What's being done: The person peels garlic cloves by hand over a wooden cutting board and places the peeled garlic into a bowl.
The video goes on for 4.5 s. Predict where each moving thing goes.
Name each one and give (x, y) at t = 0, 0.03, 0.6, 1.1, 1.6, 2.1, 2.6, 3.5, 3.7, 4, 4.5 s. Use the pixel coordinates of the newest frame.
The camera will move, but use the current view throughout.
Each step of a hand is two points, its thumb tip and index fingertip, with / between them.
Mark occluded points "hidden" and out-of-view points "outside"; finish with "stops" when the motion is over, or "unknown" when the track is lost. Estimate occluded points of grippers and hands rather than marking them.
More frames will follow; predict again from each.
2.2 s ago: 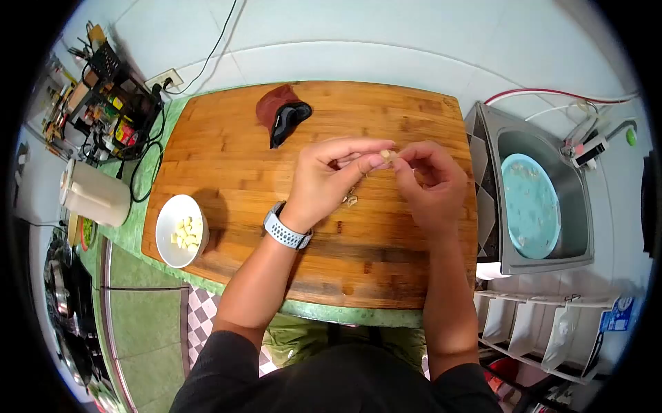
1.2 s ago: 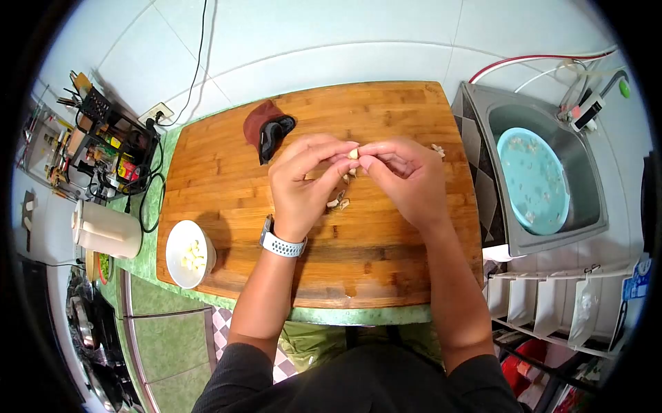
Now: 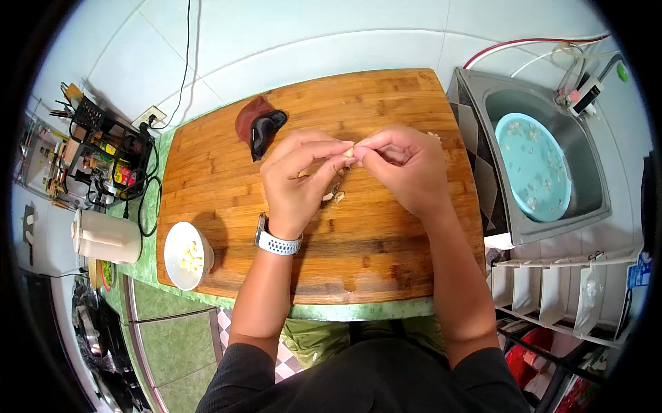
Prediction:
left hand: (345, 155)/(344, 143) (345, 156)/(344, 143) (346, 160)/(344, 147) (346, 160)/(346, 148) (347, 159)/(345, 140) (345, 155)/(345, 136) (347, 154)/(346, 136) (344, 154)/(345, 136) (344, 150)/(344, 131) (347, 153)/(338, 119) (346, 155)/(345, 136)
right hand: (363, 152)/(359, 149) (363, 151)/(359, 149) (365, 150)/(363, 150) (365, 152)/(365, 151) (367, 150)/(368, 148) (362, 148)/(360, 139) (364, 147)/(362, 144) (364, 150)/(363, 147) (367, 142)/(368, 138) (363, 147)/(361, 139) (363, 150)/(364, 145)

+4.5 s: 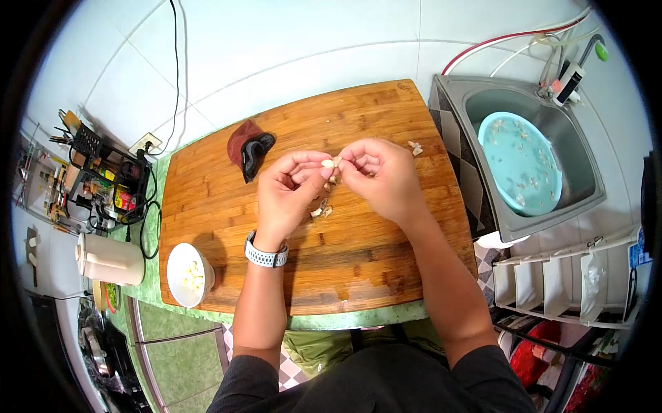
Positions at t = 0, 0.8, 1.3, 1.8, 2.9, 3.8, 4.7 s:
garlic clove: (328, 163) (214, 167) hidden hidden hidden hidden hidden
garlic clove: hidden (367, 169) (367, 169) (367, 169) (340, 164) (332, 165) (335, 171)
left hand: (327, 172)/(325, 154) (216, 176)/(210, 154) (168, 285)/(165, 275) (177, 248)/(171, 235) (322, 180)/(324, 154) (323, 173)/(329, 156) (323, 176)/(329, 162)
right hand: (341, 166)/(343, 161) (486, 96)/(489, 98) (526, 174)/(524, 165) (532, 139)/(527, 127) (336, 169)/(337, 157) (335, 168)/(336, 163) (339, 170)/(336, 169)

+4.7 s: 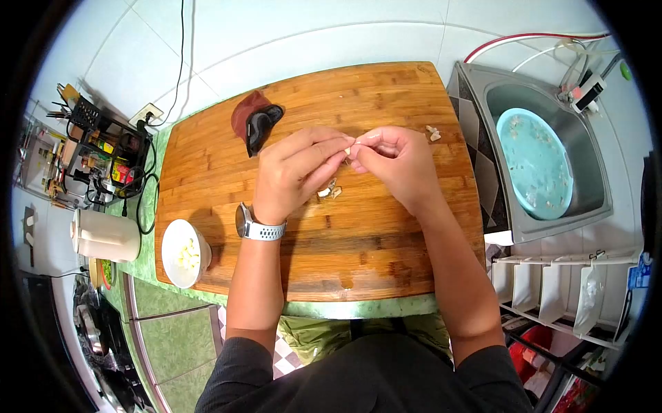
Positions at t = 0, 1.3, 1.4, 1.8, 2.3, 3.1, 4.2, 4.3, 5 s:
garlic clove: (349, 151) (344, 139) (346, 141) (349, 145) (342, 143) (342, 145) (337, 141) (335, 141) (154, 206)
left hand: (338, 155)/(346, 141) (337, 147)/(343, 130) (338, 149)/(346, 131) (339, 152)/(348, 135) (344, 154)/(346, 132) (345, 157)/(348, 131) (338, 149)/(345, 130) (335, 148)/(342, 131) (150, 218)/(148, 206)
right hand: (356, 150)/(352, 148) (355, 143)/(356, 139) (356, 144)/(358, 141) (362, 145)/(365, 144) (357, 148)/(356, 145) (356, 147)/(354, 145) (363, 141)/(363, 138) (364, 139)/(364, 136) (541, 148)/(545, 146)

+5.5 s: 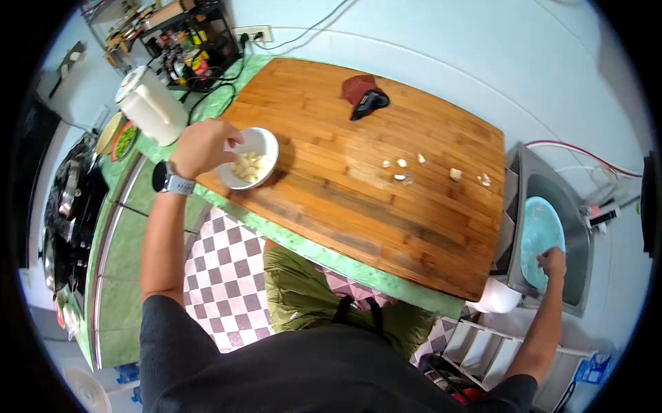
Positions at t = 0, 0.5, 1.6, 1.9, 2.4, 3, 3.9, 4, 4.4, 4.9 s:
garlic clove: (455, 174) (455, 174) (455, 172) (455, 169) (456, 161) (460, 159) (459, 163) (461, 162) (465, 162) (468, 162)
left hand: (231, 155)/(235, 143) (352, 132)/(352, 123) (436, 155)/(438, 149) (445, 163)/(444, 155) (442, 161)/(446, 155) (446, 162)/(450, 151) (439, 165)/(443, 149) (440, 165)/(445, 149) (445, 165)/(450, 149) (444, 161)/(445, 149)
right hand: (542, 264)/(545, 260) (564, 252)/(564, 242) (454, 172)/(460, 169) (445, 167)/(452, 159) (451, 167)/(458, 158) (455, 164)/(462, 156) (450, 165)/(453, 156) (452, 164)/(455, 155) (457, 164)/(460, 155) (457, 165)/(462, 156)

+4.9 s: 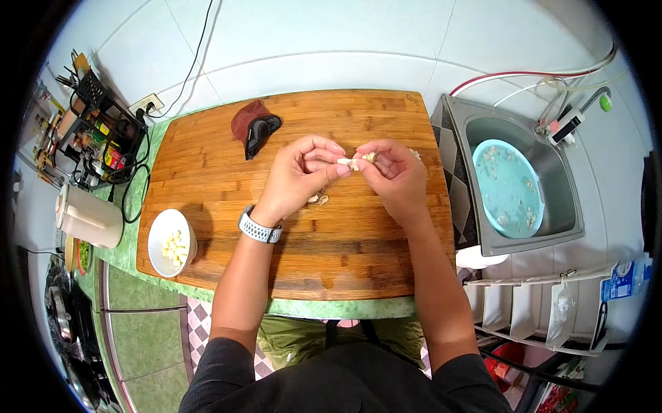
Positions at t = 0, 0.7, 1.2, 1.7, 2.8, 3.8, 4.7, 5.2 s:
garlic clove: (369, 157) (373, 154) (383, 151) (379, 146) (375, 154) (379, 163) (354, 159) (355, 160)
small garlic clove: (344, 162) (344, 160) (338, 156) (224, 151) hidden hidden hidden hidden
left hand: (341, 169)/(338, 154) (342, 165)/(343, 148) (334, 160)/(336, 138) (219, 163)/(211, 132) (361, 162)/(355, 150) (349, 169)/(348, 165) (343, 159)/(344, 158) (342, 162)/(341, 158)
right hand: (359, 165)/(361, 152) (365, 162)/(366, 149) (375, 154)/(377, 142) (387, 148)/(387, 137) (369, 161)/(373, 146) (369, 168)/(372, 151) (363, 164)/(365, 150) (360, 163)/(356, 154)

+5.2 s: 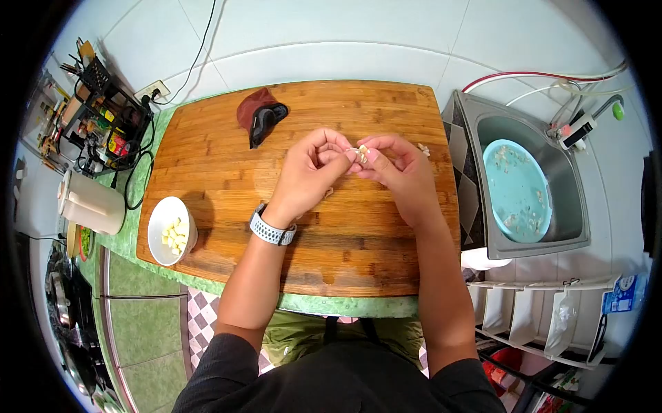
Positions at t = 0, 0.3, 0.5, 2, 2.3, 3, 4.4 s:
left hand: (349, 154)/(348, 150) (350, 153)/(349, 144) (354, 155)/(353, 147) (355, 155)/(360, 151) (358, 153)/(359, 149) (359, 156)/(355, 153) (362, 157)/(361, 157)
right hand: (367, 156)/(364, 146) (365, 158)/(367, 142) (364, 161)/(367, 148) (371, 156)/(368, 146) (369, 155)/(369, 149) (371, 160)/(373, 157) (377, 156)/(375, 154)

